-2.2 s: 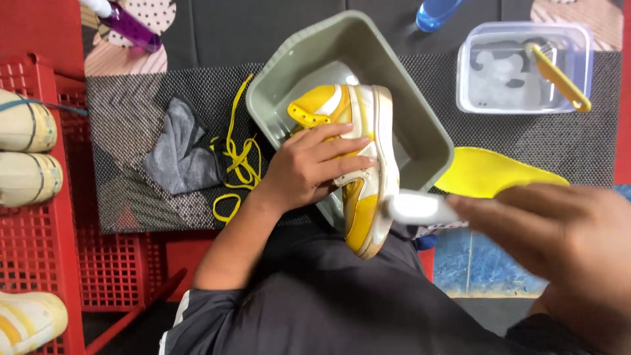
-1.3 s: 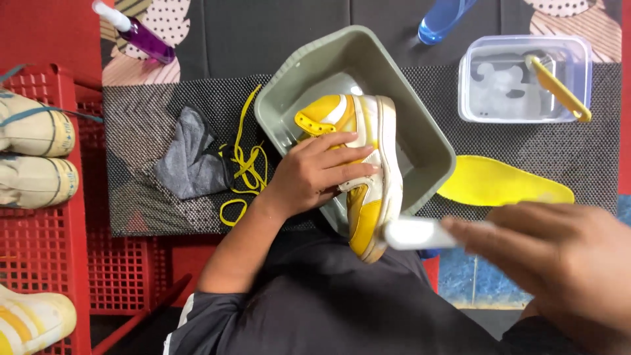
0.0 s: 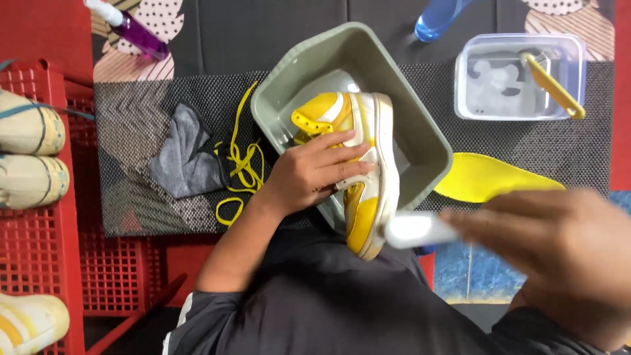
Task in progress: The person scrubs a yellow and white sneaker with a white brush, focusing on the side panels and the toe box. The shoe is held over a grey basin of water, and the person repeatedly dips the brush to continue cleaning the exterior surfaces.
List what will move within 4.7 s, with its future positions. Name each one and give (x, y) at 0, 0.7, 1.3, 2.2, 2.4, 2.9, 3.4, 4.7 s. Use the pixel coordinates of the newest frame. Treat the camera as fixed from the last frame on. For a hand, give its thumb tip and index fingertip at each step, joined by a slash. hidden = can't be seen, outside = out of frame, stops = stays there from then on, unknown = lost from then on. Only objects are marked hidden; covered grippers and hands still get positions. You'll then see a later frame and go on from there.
white scrub brush: (446, 228) (454, 193) (452, 201) (449, 218) (452, 205) (455, 194) (441, 233) (454, 217)
right hand: (485, 238)/(443, 211) (478, 210)/(454, 187) (476, 216)/(451, 195) (472, 231)/(444, 210) (472, 223)/(443, 198) (477, 212)/(455, 189) (474, 244)/(442, 221) (480, 226)/(456, 209)

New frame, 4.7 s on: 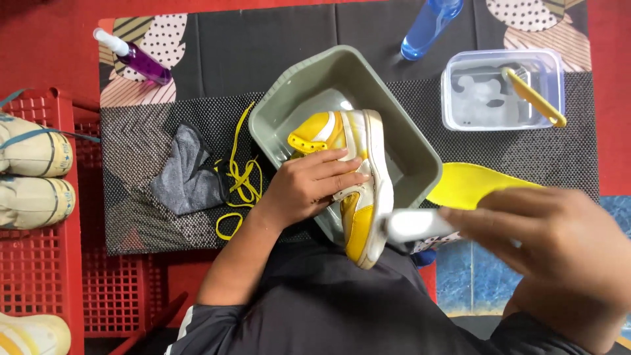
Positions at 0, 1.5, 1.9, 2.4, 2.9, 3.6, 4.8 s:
yellow and white sneaker: (356, 182) (374, 144) (376, 142) (364, 137) (383, 141) (363, 154) (357, 151)
white scrub brush: (444, 223) (507, 189) (491, 207) (476, 199) (487, 169) (484, 166) (440, 98)
grey plastic basin: (345, 145) (345, 145) (345, 145) (345, 145) (345, 145) (333, 155) (326, 146)
left hand: (336, 180)/(364, 177) (374, 144)/(382, 149) (377, 150)/(383, 150) (370, 151)/(383, 150) (367, 141)/(381, 148) (349, 150)/(360, 158) (335, 145)/(351, 156)
right hand: (469, 231)/(445, 216) (503, 217)/(516, 182) (491, 243)/(499, 209) (477, 228)/(483, 200) (466, 197)/(493, 170) (473, 187)/(496, 168) (376, 139)/(396, 132)

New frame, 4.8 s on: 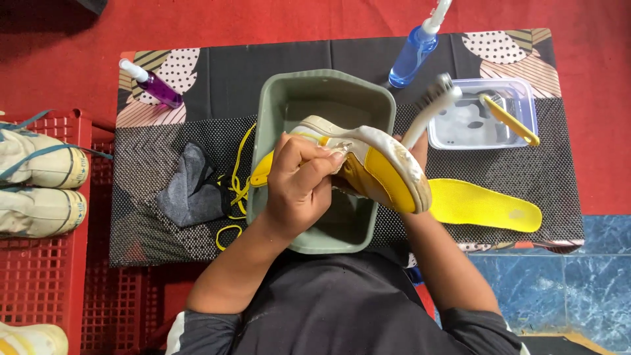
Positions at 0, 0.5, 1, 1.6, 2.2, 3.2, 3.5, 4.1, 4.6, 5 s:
yellow and white sneaker: (347, 161) (349, 175) (347, 179) (345, 173) stops
white scrub brush: (422, 118) (431, 160) (463, 183) (464, 223) (459, 225) (449, 229) (452, 233) (455, 236) (451, 235) (445, 231)
left hand: (328, 155)/(342, 165) (333, 170)/(342, 177) (339, 193)/(343, 179) (348, 191)/(346, 174) (343, 190)/(350, 172) (341, 189)/(351, 172) (334, 192)/(350, 174) (332, 190)/(350, 175) (333, 186)/(349, 175) (351, 185)/(344, 189)
right hand: (366, 154)/(385, 148) (390, 170)/(399, 169) (449, 218)/(470, 191) (477, 258)/(483, 234) (477, 267)/(475, 231) (451, 261)/(464, 241) (458, 264)/(474, 253) (459, 268)/(468, 250) (453, 261)/(465, 251) (450, 256)/(458, 243)

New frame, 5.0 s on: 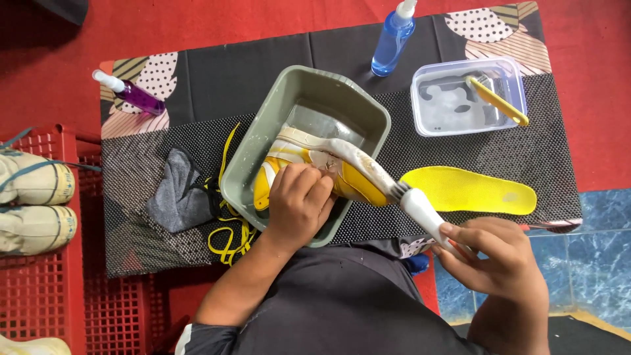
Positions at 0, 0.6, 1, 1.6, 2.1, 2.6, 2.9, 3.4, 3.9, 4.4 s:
white scrub brush: (431, 220) (435, 222) (431, 212) (440, 218) (432, 186) (418, 172) (426, 145) (394, 135) (432, 146) (443, 154)
left hand: (332, 181)/(325, 185) (332, 181)/(324, 183) (331, 180)/(325, 183) (332, 181)/(326, 187) (335, 177)/(326, 187) (332, 181)/(340, 168) (334, 179)/(332, 178) (334, 179)/(332, 180) (335, 178)/(329, 185) (336, 177)/(332, 180)
right hand: (438, 245)/(444, 231) (439, 248)/(449, 233) (432, 240)/(442, 224) (453, 255)/(464, 240) (459, 210)/(451, 196) (447, 201)/(438, 181) (447, 164)/(433, 137) (391, 118)/(417, 134) (432, 121)/(466, 137) (441, 130)/(472, 145)

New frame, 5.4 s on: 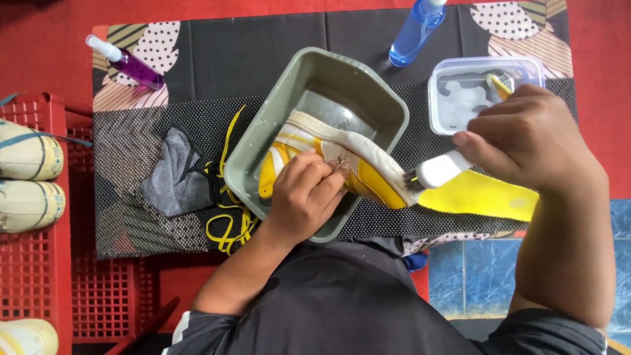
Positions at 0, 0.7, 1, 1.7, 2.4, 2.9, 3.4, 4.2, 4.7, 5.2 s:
white scrub brush: (460, 161) (445, 139) (462, 154) (442, 138) (462, 176) (470, 182) (469, 176) (456, 157) (451, 156) (446, 153)
right hand: (460, 137)/(493, 153) (457, 109)/(487, 140) (469, 128)/(504, 154) (449, 112)/(489, 140) (466, 151)/(498, 163) (470, 161)/(533, 178) (468, 160)/(536, 172) (449, 139)/(522, 154) (443, 143)/(505, 155) (440, 135)/(500, 153)

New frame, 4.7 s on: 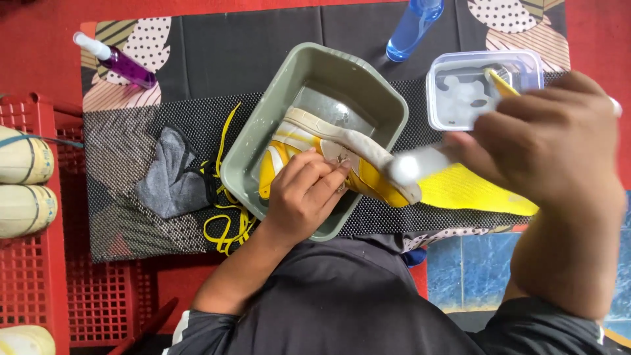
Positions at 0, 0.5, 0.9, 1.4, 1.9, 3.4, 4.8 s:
white scrub brush: (450, 154) (444, 151) (442, 138) (441, 146) (464, 154) (476, 159) (455, 139)
right hand: (442, 141)/(503, 152) (438, 132)/(498, 150) (439, 109)/(501, 137) (437, 119)/(497, 148) (469, 133)/(519, 168) (489, 135)/(520, 172) (448, 117)/(495, 137)

